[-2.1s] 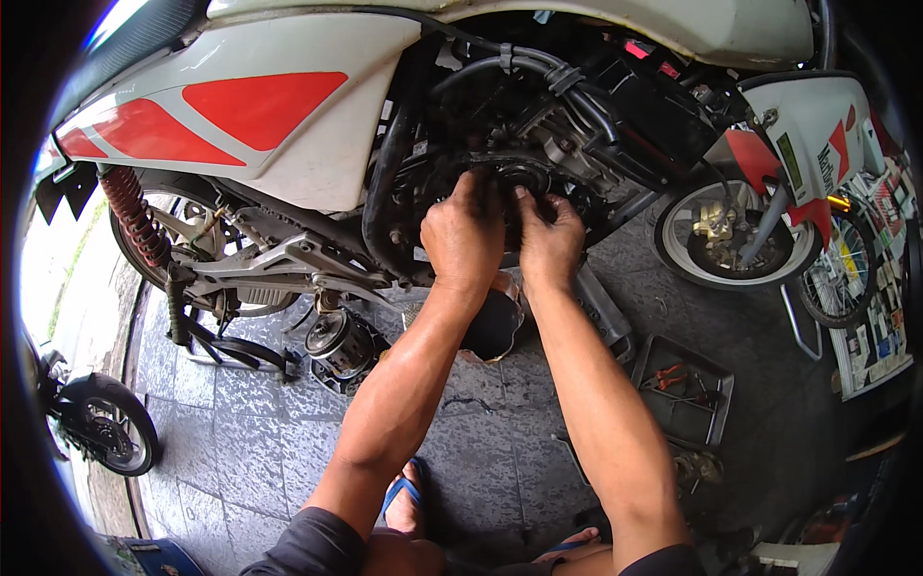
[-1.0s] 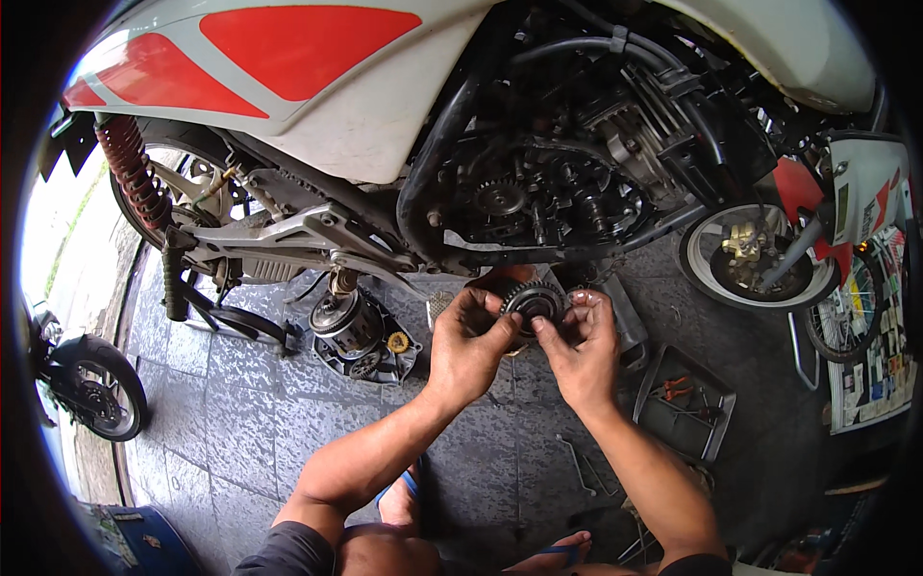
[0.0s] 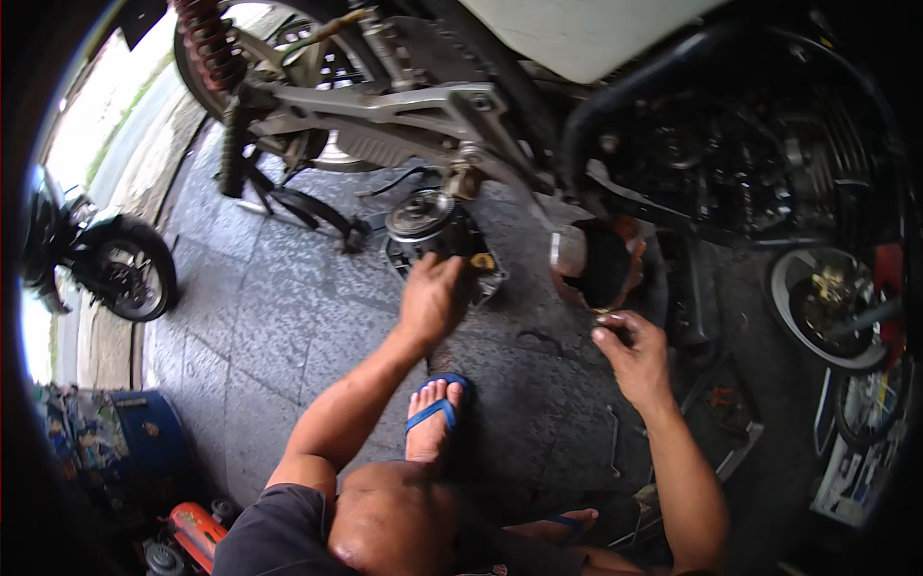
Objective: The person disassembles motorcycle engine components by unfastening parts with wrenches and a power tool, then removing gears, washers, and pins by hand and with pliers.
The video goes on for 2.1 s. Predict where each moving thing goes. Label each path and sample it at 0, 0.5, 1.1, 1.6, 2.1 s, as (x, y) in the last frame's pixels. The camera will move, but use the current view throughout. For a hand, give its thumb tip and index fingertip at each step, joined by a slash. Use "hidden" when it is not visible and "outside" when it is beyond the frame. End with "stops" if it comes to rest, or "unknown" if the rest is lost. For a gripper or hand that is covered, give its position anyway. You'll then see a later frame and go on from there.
small metal spacer ring: (603, 320) (696, 327) (757, 196) hidden hidden
left hand: (468, 286)/(465, 270) (451, 298)/(459, 284) (470, 292)/(467, 274) (430, 294)/(428, 271) (424, 298)/(419, 270)
right hand: (599, 331)/(600, 325) (688, 326)/(693, 324) (738, 182)/(753, 172) (652, 280)/(650, 280) (482, 293)/(482, 288)

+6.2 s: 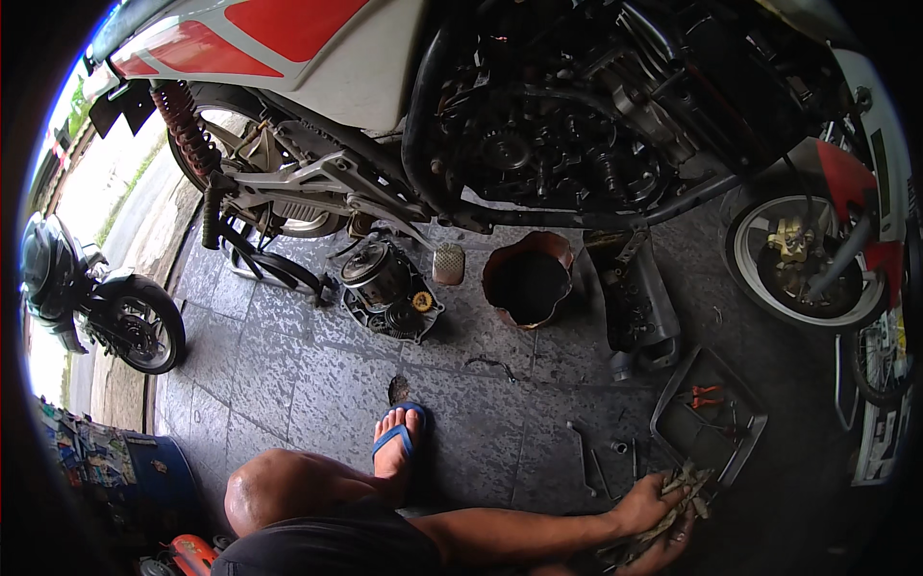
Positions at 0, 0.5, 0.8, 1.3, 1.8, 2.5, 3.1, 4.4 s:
dirty greasy rag: (678, 501) (678, 515) (669, 517) (659, 510) (659, 504) (615, 521) (657, 516) (670, 551)
left hand: (691, 484)/(686, 489) (698, 494)/(682, 488) (687, 505)/(675, 482) (676, 498)/(671, 476) (674, 486)/(665, 481) (623, 499)/(618, 513) (670, 514)/(657, 514) (699, 534)/(680, 538)

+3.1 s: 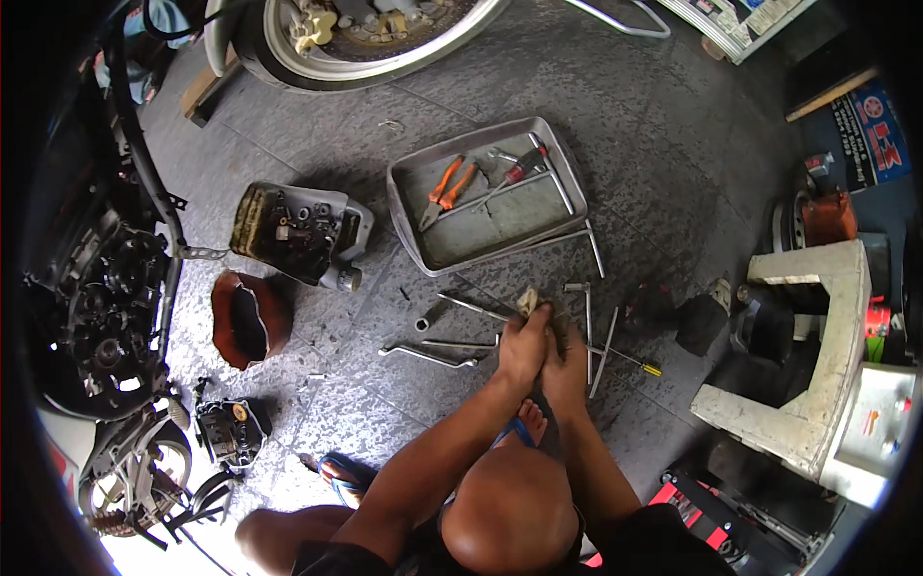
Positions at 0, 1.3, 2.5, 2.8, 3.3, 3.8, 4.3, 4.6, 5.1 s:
dirty greasy rag: (539, 320) (581, 294) hidden hidden (502, 338) stops
snap ring pliers: hidden hidden hidden hidden (206, 372) (153, 352) (149, 325) (143, 316) (142, 314)
left hand: (549, 305)/(548, 310) (614, 276)/(608, 291) (573, 273)/(556, 235) (625, 335)/(627, 292) (174, 360)/(208, 342) (140, 364)/(169, 349) (132, 347)/(139, 333) (129, 343)/(136, 331) (127, 341)/(132, 329)
right hand: (548, 334)/(548, 321) (701, 496)/(713, 482) unknown

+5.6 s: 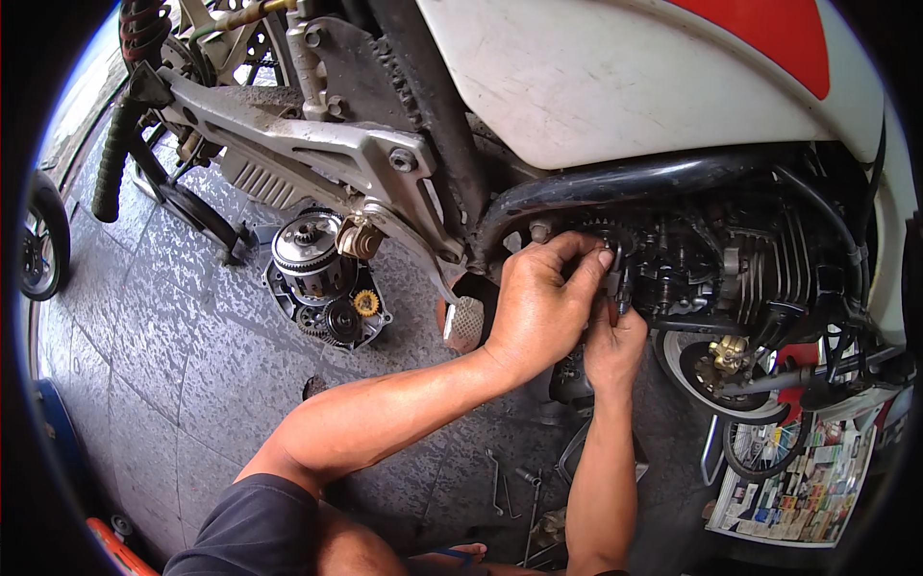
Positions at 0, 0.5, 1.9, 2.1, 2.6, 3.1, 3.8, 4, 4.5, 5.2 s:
snap ring pliers: (613, 282) (599, 286) (596, 282) (599, 280) (591, 284) (592, 281) (594, 280) (585, 285) (587, 296) (593, 297)
left hand: (602, 255)/(600, 255) (593, 254)/(587, 257) (595, 259)/(573, 272) (600, 254)/(582, 265) (600, 262)/(579, 266) (604, 251)/(580, 253) (599, 255)/(575, 241) (600, 254)/(575, 241) (598, 265)/(581, 246) (601, 267)/(581, 280)
right hand: (597, 292)/(586, 299) (583, 295)/(569, 296) (593, 282)/(571, 268) (597, 278)/(568, 271) (583, 284)/(569, 264) (586, 283)/(575, 258) (591, 278)/(572, 253) (566, 279)/(554, 280) (573, 313)/(562, 311) (587, 306)/(561, 326)

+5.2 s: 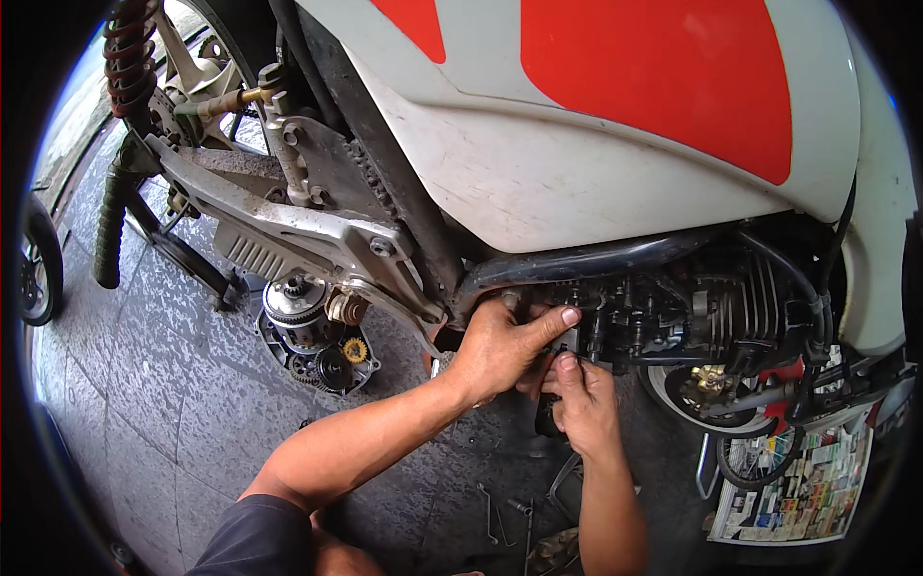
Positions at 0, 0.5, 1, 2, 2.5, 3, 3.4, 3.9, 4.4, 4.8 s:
snap ring pliers: (568, 343) (571, 333) (572, 332) (568, 329) (572, 332) (553, 306) (545, 299) (536, 293) (539, 327) (547, 323)
left hand: (574, 318)/(556, 329) (569, 313)/(549, 308) (569, 310)/(555, 309) (558, 316)/(542, 316) (570, 319)/(569, 310) (559, 314)/(553, 307) (552, 309)/(538, 303) (549, 305)/(537, 298) (570, 316)/(539, 298) (572, 311)/(550, 296)
right hand: (562, 353)/(539, 371) (564, 334)/(558, 323) (563, 344)/(560, 338) (563, 337)/(555, 333) (568, 337)/(545, 343) (534, 330)/(509, 329) (546, 323)/(512, 329) (528, 322)/(507, 307) (542, 323)/(518, 316) (549, 326)/(532, 306)

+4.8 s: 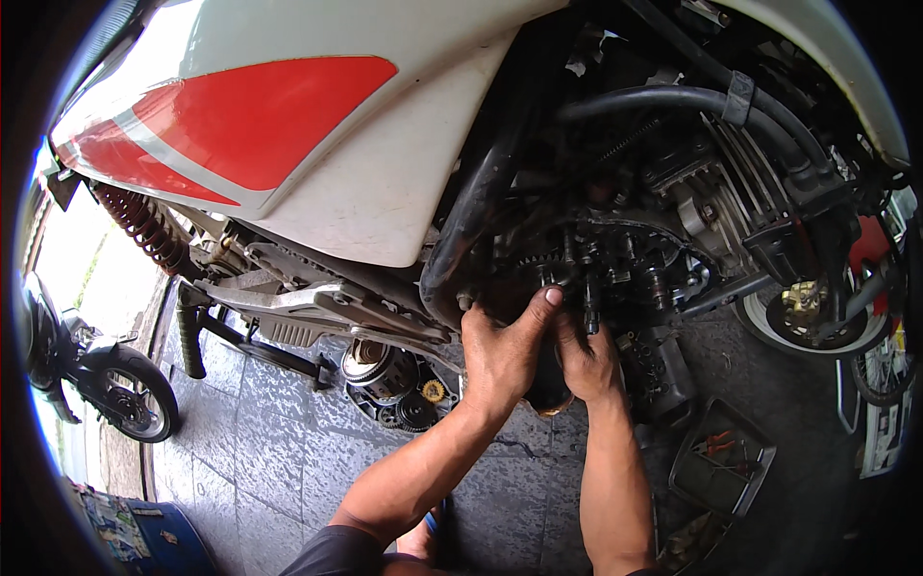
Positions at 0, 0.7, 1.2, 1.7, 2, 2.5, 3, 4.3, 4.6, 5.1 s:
snap ring pliers: (560, 310) (559, 309) (569, 312) (582, 314) (580, 313) (580, 316) (590, 321) (584, 288) (591, 287) (602, 299)
left hand: (557, 289)/(543, 283) (549, 287)/(546, 280) (544, 286)/(543, 278) (555, 292)/(545, 279) (552, 298)/(549, 288) (555, 296)/(553, 287) (561, 296)/(565, 297) (565, 286)/(591, 304) stops
right hand: (554, 312)/(545, 298) (551, 312)/(553, 295) (564, 330)/(562, 323) (570, 326)/(582, 337) (568, 323)/(578, 331) (568, 321)/(578, 325) (583, 337)/(595, 359) (595, 291)/(626, 284) (605, 292)/(636, 280) (617, 321)/(631, 322)

